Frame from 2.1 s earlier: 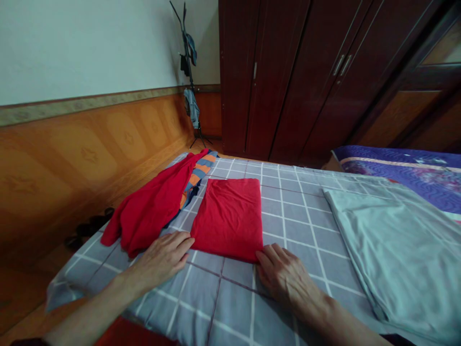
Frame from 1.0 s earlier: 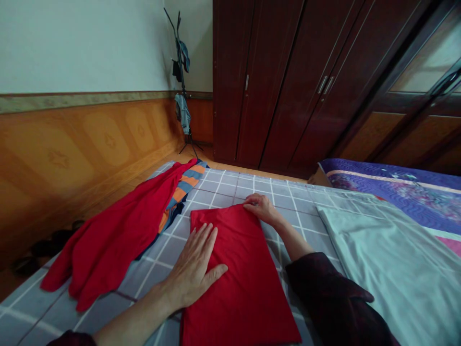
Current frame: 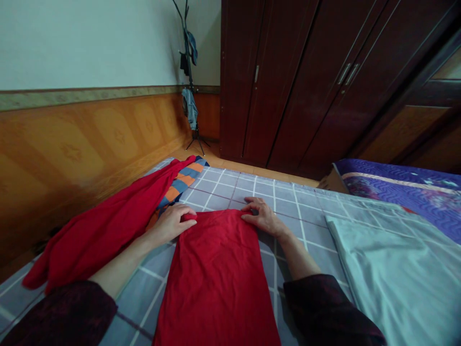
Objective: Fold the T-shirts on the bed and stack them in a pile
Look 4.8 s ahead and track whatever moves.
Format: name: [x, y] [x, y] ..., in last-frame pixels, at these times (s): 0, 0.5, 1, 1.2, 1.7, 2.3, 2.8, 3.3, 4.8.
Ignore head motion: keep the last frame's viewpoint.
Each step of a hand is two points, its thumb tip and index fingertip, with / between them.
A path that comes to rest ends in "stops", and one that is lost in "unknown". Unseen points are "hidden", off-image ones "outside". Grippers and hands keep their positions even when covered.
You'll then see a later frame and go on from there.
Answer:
left hand: [195, 219]/[195, 219] [191, 211]/[188, 217] [190, 211]/[187, 215] [200, 222]/[203, 212] [215, 254]/[206, 216] [227, 286]/[216, 233] [224, 286]/[213, 232] [207, 266]/[197, 230] [199, 279]/[207, 247]
right hand: [244, 216]/[242, 212] [245, 209]/[245, 211] [247, 208]/[245, 210] [237, 209]/[232, 201] [218, 220]/[224, 203] [227, 218]/[234, 203] [237, 212]/[244, 200] [230, 216]/[238, 201] [207, 327]/[204, 282]

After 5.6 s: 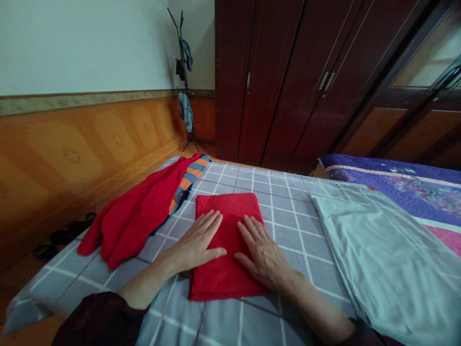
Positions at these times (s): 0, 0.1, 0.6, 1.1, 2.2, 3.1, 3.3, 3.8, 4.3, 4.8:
left hand: [225, 252]/[224, 219] [225, 253]/[226, 222] [221, 240]/[221, 217] [220, 239]/[223, 219] [220, 239]/[219, 213] [225, 246]/[221, 217] [225, 259]/[219, 223] [211, 317]/[230, 301] [241, 235]/[245, 239] [254, 201]/[257, 203]
right hand: [239, 252]/[238, 225] [237, 255]/[234, 228] [238, 240]/[240, 220] [240, 236]/[243, 217] [241, 235]/[244, 218] [241, 235]/[246, 214] [248, 232]/[256, 213] [251, 272]/[248, 243] [264, 273]/[259, 248] [275, 278]/[277, 281]

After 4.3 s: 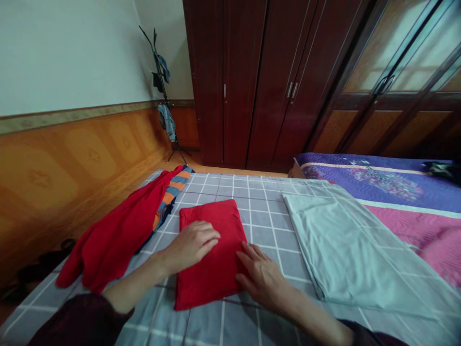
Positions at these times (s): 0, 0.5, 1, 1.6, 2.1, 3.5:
plain red folded T-shirt: [212, 249] [216, 247] [215, 247] [213, 246] [214, 244] [345, 247]
left hand: [217, 240]/[222, 244] [233, 207]/[236, 208] [235, 207]/[234, 206] [205, 208]/[198, 208] [210, 211]/[204, 212] [317, 205]/[313, 202]
right hand: [241, 271]/[237, 249] [251, 274]/[254, 277] [253, 280]/[253, 283] [251, 279]/[252, 279] [245, 264]/[242, 262] [420, 289]/[401, 283]

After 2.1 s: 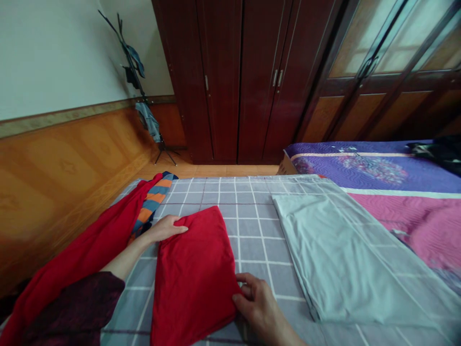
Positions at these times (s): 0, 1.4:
plain red folded T-shirt: [194, 268] [339, 253]
left hand: [189, 227]/[184, 227] [306, 207]/[301, 203]
right hand: [227, 295]/[225, 288] [415, 296]/[393, 285]

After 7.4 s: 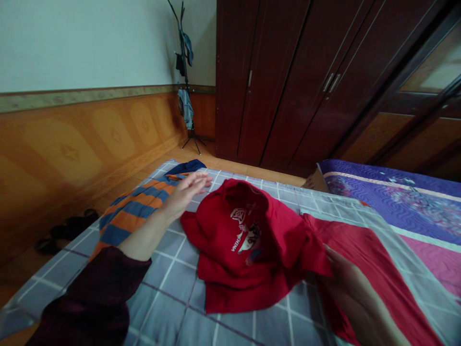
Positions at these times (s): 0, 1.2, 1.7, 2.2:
red shirt with China print: [246, 245] [254, 239] [262, 279] [217, 230]
left hand: [207, 181]/[210, 177] [189, 231]/[195, 234] [191, 252]/[197, 258] [230, 171]/[241, 164]
right hand: [321, 248]/[312, 246] [362, 269]/[353, 268] [382, 318]/[379, 324] unknown

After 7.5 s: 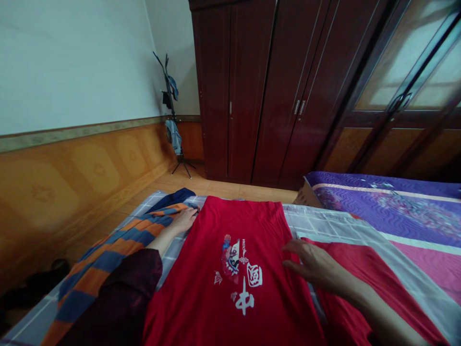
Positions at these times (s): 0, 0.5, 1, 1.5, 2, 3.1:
red shirt with China print: [236, 269] [239, 257] [239, 251] stops
right hand: [287, 259]/[282, 251] [281, 213]/[282, 214] [280, 215]/[277, 214] [280, 213]/[278, 206] [286, 214]/[283, 208] [269, 220]/[270, 215]

